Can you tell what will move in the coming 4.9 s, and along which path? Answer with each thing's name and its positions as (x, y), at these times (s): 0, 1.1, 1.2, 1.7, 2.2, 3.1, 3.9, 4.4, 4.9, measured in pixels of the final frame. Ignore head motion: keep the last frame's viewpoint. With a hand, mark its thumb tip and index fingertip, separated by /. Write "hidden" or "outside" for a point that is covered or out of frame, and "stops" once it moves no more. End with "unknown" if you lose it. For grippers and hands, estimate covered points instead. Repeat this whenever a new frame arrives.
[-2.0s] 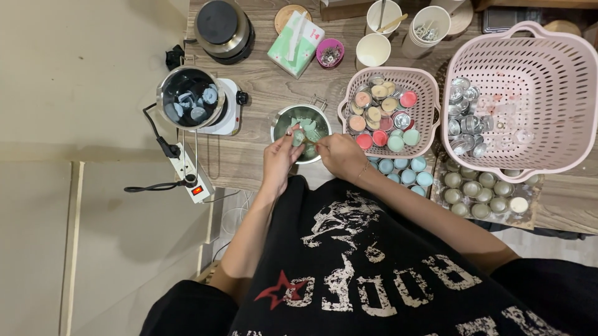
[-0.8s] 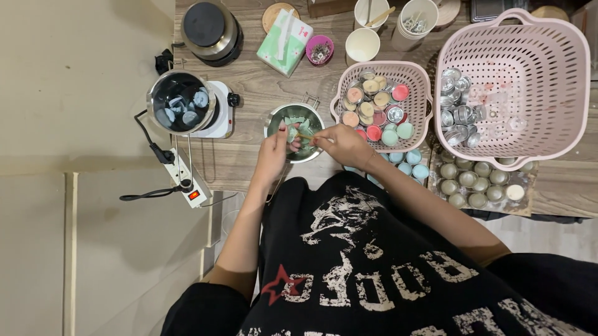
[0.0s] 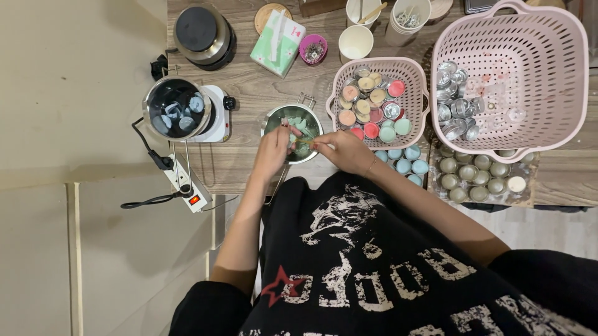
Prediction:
thin gold metal tool: (307, 141) (311, 137) (311, 136) (311, 137) (308, 145) (295, 128) (307, 139) (302, 139) (302, 144)
green tealight in metal cup: (292, 138) (294, 135) (294, 135) (291, 138) (293, 147) (310, 151) (291, 140) (285, 137) (289, 133)
left hand: (285, 124)/(298, 134) (287, 122)/(304, 140) (287, 123)/(304, 139) (280, 127)/(304, 132) (286, 139)/(307, 144) (309, 146)/(326, 152) (282, 132)/(305, 139) (276, 130)/(299, 137) (283, 128)/(287, 120)
right hand: (317, 146)/(311, 145) (323, 144)/(318, 140) (322, 145)/(318, 140) (322, 146)/(319, 140) (321, 151)/(315, 145) (310, 139)/(302, 136) (321, 152)/(317, 145) (317, 143)/(309, 142) (314, 151)/(307, 155)

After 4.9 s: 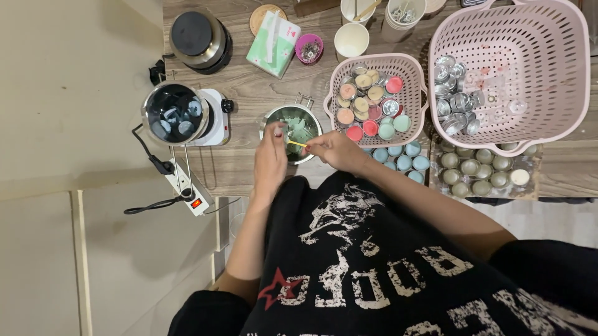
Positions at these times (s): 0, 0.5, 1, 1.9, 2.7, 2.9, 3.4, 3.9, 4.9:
thin gold metal tool: (297, 144) (300, 144) (313, 137) hidden (309, 136) (305, 138) (320, 141) hidden hidden
green tealight in metal cup: (282, 133) (285, 140) (270, 137) (444, 83) hidden hidden hidden hidden hidden
left hand: (276, 128)/(280, 120) (275, 130)/(293, 132) (259, 136)/(269, 123) (438, 80)/(442, 78) (278, 127)/(284, 121) (279, 128)/(288, 124) (295, 129)/(288, 105) (384, 89)/(390, 76) (379, 85)/(387, 77)
right hand: (309, 150)/(303, 154) (313, 150)/(305, 155) (320, 147)/(318, 139) (315, 157)/(315, 149) (315, 141)/(311, 136) (316, 144)/(311, 141) (327, 146)/(324, 142) (312, 161)/(312, 155) (319, 158)/(315, 154)

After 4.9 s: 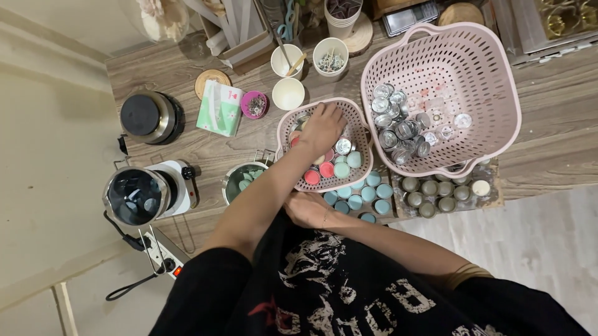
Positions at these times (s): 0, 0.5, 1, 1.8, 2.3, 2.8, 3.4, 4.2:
thin gold metal tool: hidden hidden (277, 204) (248, 202) (249, 204) (251, 204) (255, 204) (260, 203)
green tealight in metal cup: hidden (273, 157) (237, 178) (240, 193) (237, 198) (239, 201) (243, 202) (246, 201)
left hand: (332, 130)/(338, 121) (272, 161)/(276, 149) (221, 179)/(239, 170) (227, 200)/(237, 188) (229, 202)/(233, 188) (231, 203)/(237, 189) (231, 202)/(243, 188) (233, 202)/(243, 185)
right hand: (291, 209)/(286, 205) (288, 208)/(280, 201) (284, 205)/(282, 200) (256, 210)/(255, 206) (259, 209)/(259, 206) (259, 210)/(260, 208) (265, 208)/(263, 208) (269, 207)/(267, 208)

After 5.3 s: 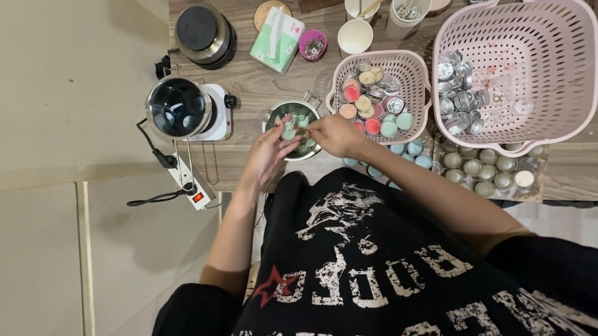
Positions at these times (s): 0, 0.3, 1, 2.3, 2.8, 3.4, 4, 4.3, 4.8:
thin gold metal tool: (301, 129) (302, 131) (306, 124) (304, 131) (297, 135) (315, 135) hidden hidden hidden
green tealight in metal cup: (289, 132) (288, 133) (285, 122) (281, 125) (287, 129) (285, 125) (448, 62) hidden hidden
left hand: (278, 124)/(290, 118) (281, 122)/(294, 121) (278, 115)/(292, 116) (281, 120)/(289, 129) (285, 122)/(290, 137) (288, 126)/(285, 112) (446, 69)/(443, 58) (391, 77)/(393, 68) (383, 76)/(391, 68)
right hand: (314, 133)/(308, 133) (314, 135)/(308, 137) (324, 128)/(315, 121) (318, 142)/(310, 128) (316, 146)/(304, 132) (332, 147)/(321, 135) (319, 148)/(319, 141) (328, 144)/(325, 142) (327, 147)/(322, 139)

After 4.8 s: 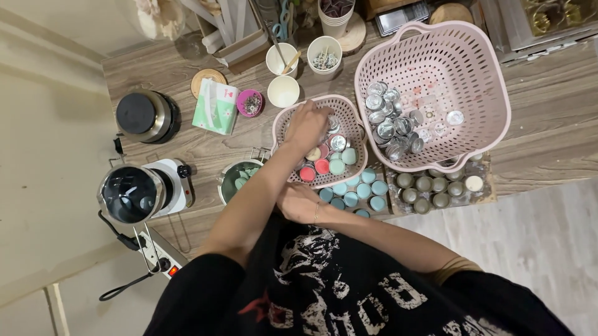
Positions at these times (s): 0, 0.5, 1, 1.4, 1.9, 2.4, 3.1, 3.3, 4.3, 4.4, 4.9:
left hand: (322, 123)/(328, 113) (329, 126)/(326, 123) (326, 125)/(328, 110) (319, 125)/(320, 110) (326, 131)/(333, 117) (325, 136)/(326, 123) (314, 154)/(318, 129) (322, 147)/(324, 124) (323, 131)/(326, 126) (328, 126)/(322, 126) (325, 116)/(323, 111)

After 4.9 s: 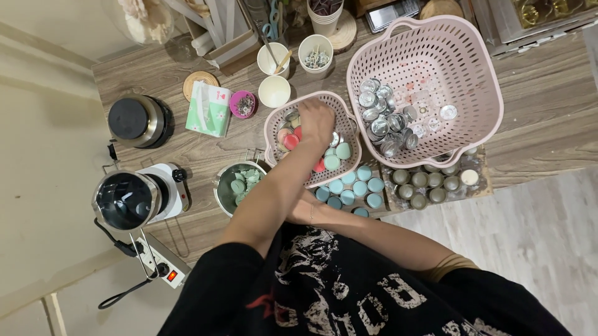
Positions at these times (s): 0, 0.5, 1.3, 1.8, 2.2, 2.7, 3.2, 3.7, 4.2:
thin gold metal tool: hidden hidden (251, 197) (236, 210) (237, 208) (240, 208) (244, 205) (248, 202) (249, 201)
green tealight in metal cup: (325, 121) (323, 122) (214, 211) (221, 203) (225, 204) (228, 206) (233, 203) stops
left hand: (321, 116)/(318, 111) (313, 127)/(316, 119) (193, 209)/(216, 191) (207, 204)/(222, 187) (214, 204)/(229, 189) (217, 204)/(231, 191) (222, 202)/(235, 190) (224, 201)/(233, 190) (224, 202)/(238, 199)
right hand: (275, 204)/(271, 203) (278, 204)/(277, 201) (260, 202)/(262, 198) (243, 215)/(246, 212) (247, 212)/(252, 211) (249, 210)/(253, 214) (252, 208)/(253, 207) (258, 203)/(257, 204) (259, 203)/(257, 203)

